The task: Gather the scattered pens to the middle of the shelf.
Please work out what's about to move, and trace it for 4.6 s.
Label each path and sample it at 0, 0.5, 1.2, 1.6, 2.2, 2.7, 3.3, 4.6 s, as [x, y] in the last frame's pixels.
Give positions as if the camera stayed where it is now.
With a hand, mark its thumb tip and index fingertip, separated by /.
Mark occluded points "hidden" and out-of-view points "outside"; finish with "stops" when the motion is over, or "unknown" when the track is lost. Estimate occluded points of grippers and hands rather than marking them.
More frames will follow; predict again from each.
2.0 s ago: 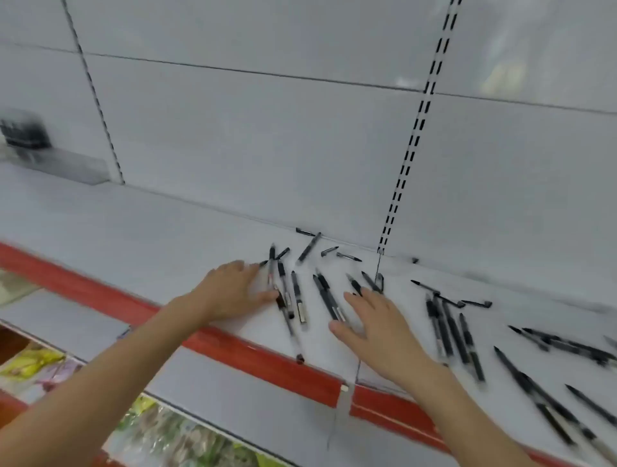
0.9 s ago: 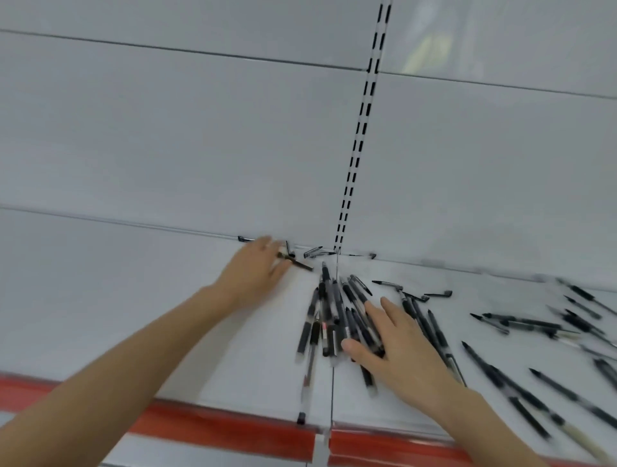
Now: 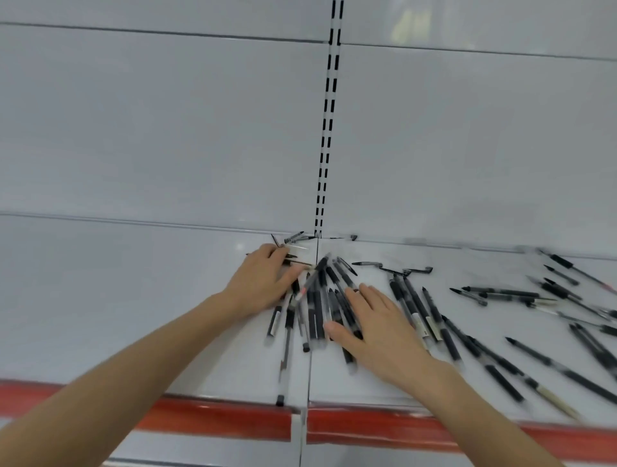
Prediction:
pile of black gel pens: [318, 303] [364, 311] [385, 310] [387, 309] [387, 309] [413, 310] [433, 311] [480, 299]
left hand: [301, 264]/[289, 246] [363, 310]/[328, 269] [380, 298]/[362, 272] [307, 244]/[293, 228] [389, 256]/[376, 242] [438, 317]/[398, 268] [448, 333]/[410, 281] [468, 276]/[437, 254]
right hand: [325, 319]/[343, 277] [381, 313]/[405, 282] [388, 310]/[405, 275] [389, 317]/[395, 272] [408, 313]/[414, 274] [468, 330]/[488, 296] [479, 334]/[494, 300] [551, 299]/[542, 266]

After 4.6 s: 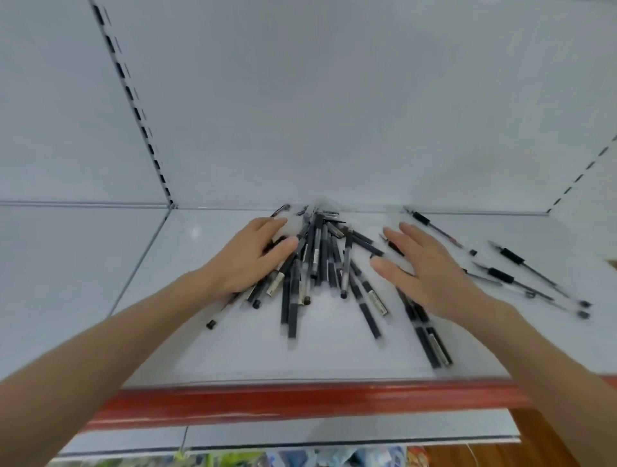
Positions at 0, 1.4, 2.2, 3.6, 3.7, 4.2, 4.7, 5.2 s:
pile of black gel pens: [316, 262] [393, 276] [370, 274] [394, 273] [391, 271] [396, 271] [389, 261] [394, 267]
left hand: [298, 240]/[286, 218] [406, 268]/[371, 222] [324, 217]/[296, 200] [397, 281]/[343, 235] [392, 264]/[349, 234] [410, 303]/[347, 243] [396, 258]/[359, 232] [402, 267]/[369, 228]
right hand: [372, 257]/[382, 224] [460, 253]/[468, 232] [409, 221]/[412, 209] [429, 286]/[437, 237] [406, 269]/[421, 229] [442, 298]/[447, 253] [411, 244]/[415, 218] [408, 256]/[409, 224]

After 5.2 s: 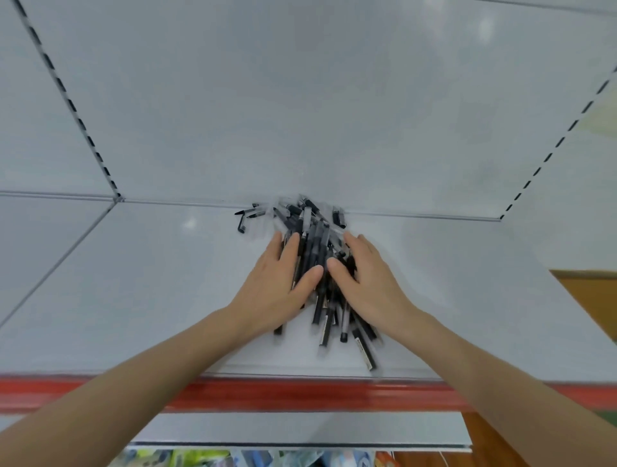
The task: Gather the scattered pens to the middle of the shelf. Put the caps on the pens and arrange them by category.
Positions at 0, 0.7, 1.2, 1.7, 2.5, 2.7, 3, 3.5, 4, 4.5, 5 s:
pile of black gel pens: [318, 265] [302, 264] [304, 252] [299, 239] [304, 242] [301, 246] [302, 248] [300, 247] [300, 249] [294, 254] [294, 254]
left hand: [321, 264]/[299, 226] [304, 315]/[286, 251] [312, 326]/[303, 245] [298, 244]/[257, 210] [293, 227]/[260, 219] [287, 221]/[267, 224] [224, 207]/[216, 211] [237, 207]/[235, 209] [271, 221]/[269, 223] [233, 232]/[237, 228] [236, 243]/[236, 236]
right hand: [330, 254]/[339, 223] [324, 359]/[328, 274] [313, 331]/[320, 253] [358, 226]/[377, 209] [327, 227]/[341, 215] [323, 236]/[339, 213] [333, 238]/[349, 214] [331, 240]/[346, 218] [337, 239]/[337, 238] [274, 211]/[294, 225] [277, 215]/[293, 222]

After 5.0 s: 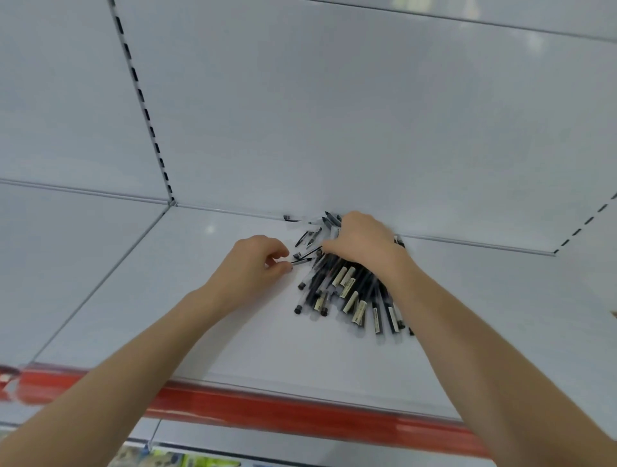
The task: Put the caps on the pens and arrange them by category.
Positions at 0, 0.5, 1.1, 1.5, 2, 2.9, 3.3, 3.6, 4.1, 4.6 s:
clear pen with black grip: hidden [398, 236] [410, 253] [391, 266] [355, 270] [189, 287] stops
clear pen with black grip: hidden hidden hidden hidden hidden hidden [334, 283] [331, 271] [382, 241] [374, 250]
clear pen cap with black clip: [301, 260] [306, 246] [328, 225] [341, 229] [319, 226] hidden hidden hidden hidden hidden
clear pen cap with black clip: hidden hidden hidden hidden hidden [304, 258] [305, 252] [303, 235] [314, 213] [327, 222]
left hand: [287, 257]/[286, 250] [295, 241]/[301, 244] [308, 221]/[329, 218] [339, 215]/[345, 205] [324, 219]/[332, 205] [299, 247]/[293, 240] [298, 251]/[296, 253] [296, 238]/[298, 238] [296, 206]/[318, 206] [317, 210]/[333, 198]
right hand: [327, 232]/[345, 241] [387, 233]/[387, 237] [404, 259]/[390, 264] [373, 270]/[371, 282] [345, 268]/[337, 277] [340, 256]/[362, 260] [324, 263]/[357, 270] [330, 264]/[348, 275] [382, 253]/[381, 259] [369, 256]/[365, 265]

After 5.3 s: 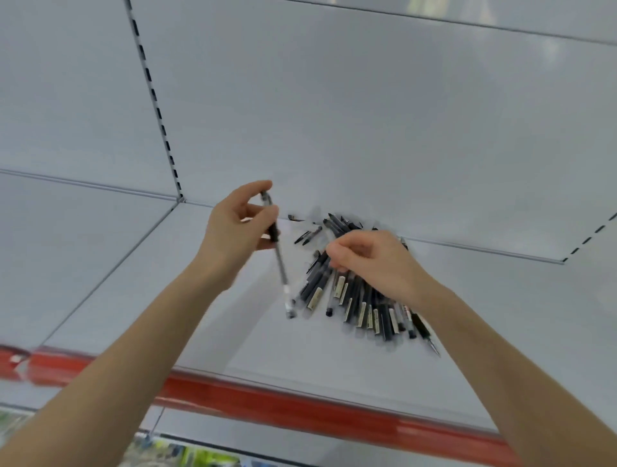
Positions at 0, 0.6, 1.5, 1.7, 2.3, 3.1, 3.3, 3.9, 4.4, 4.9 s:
clear pen with black grip: [279, 255] [218, 280] stops
clear pen with black grip and red label: hidden hidden [303, 268] [303, 265] [320, 271] [267, 274] [262, 286] [269, 298] stops
clear pen with black grip: hidden hidden hidden hidden hidden hidden [404, 285] [409, 277] [417, 286] [385, 255]
clear pen cap with black clip: [266, 201] [246, 249] [247, 249] [247, 249] [247, 249] [247, 249] [247, 249] hidden hidden hidden
clear pen cap with black clip: hidden hidden [394, 240] [389, 234] [359, 245] [304, 240] [287, 261] [300, 268] stops
clear pen cap with black clip: hidden hidden [301, 235] [301, 235] [301, 235] [301, 235] [301, 235] [301, 235] [306, 230] [311, 201]
left hand: [275, 207]/[273, 181] [228, 244]/[222, 236] [298, 260]/[298, 260] [300, 261]/[303, 264] [319, 273]/[318, 278] [262, 272]/[265, 269] [239, 296]/[249, 282] [286, 230]/[286, 236] [301, 228]/[299, 227] [310, 184]/[312, 176]
right hand: [326, 246]/[321, 256] [305, 257]/[303, 257] [402, 239]/[399, 238] [398, 231]/[389, 224] [366, 241]/[355, 235] [385, 235]/[381, 235] [394, 278]/[410, 288] [397, 269]/[396, 275] [400, 279]/[399, 276] [364, 263]/[363, 265]

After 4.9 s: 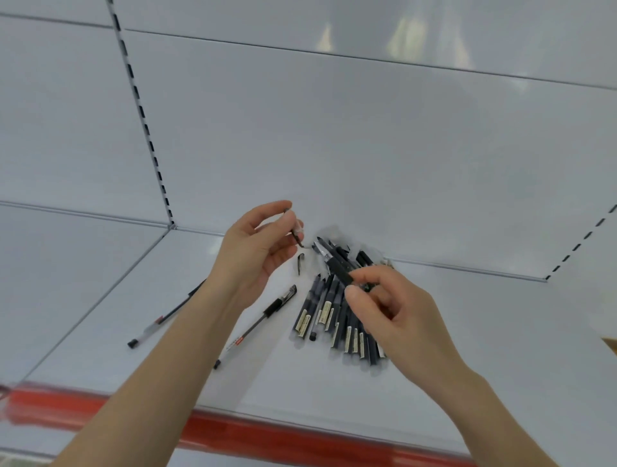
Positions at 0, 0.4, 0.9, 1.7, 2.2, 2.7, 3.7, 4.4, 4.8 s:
clear pen with black grip: [354, 286] [339, 287] [338, 298] [241, 324] [241, 324] [241, 324] hidden hidden hidden
clear pen with black grip: hidden hidden hidden [384, 297] [393, 307] [385, 313] [358, 312] [350, 324] [266, 342]
clear pen cap with black clip: [294, 229] [302, 231] [311, 251] hidden hidden hidden hidden hidden hidden
clear pen cap with black clip: [301, 263] [301, 263] [301, 263] [301, 263] [302, 263] [302, 262] [319, 241] [322, 267] [277, 301]
left hand: [293, 213]/[295, 205] [303, 219]/[305, 210] [310, 245]/[309, 239] [266, 269]/[264, 268] [300, 253]/[296, 257] [296, 263]/[297, 270] [315, 228]/[318, 217] [319, 260]/[320, 255] [281, 269]/[289, 265]
right hand: [345, 288]/[343, 291] [335, 286]/[331, 292] [332, 292]/[326, 305] [375, 287]/[387, 303] [382, 280]/[376, 288] [374, 283]/[371, 300] [339, 279]/[337, 295] [331, 295]/[332, 318] [388, 281]/[390, 285]

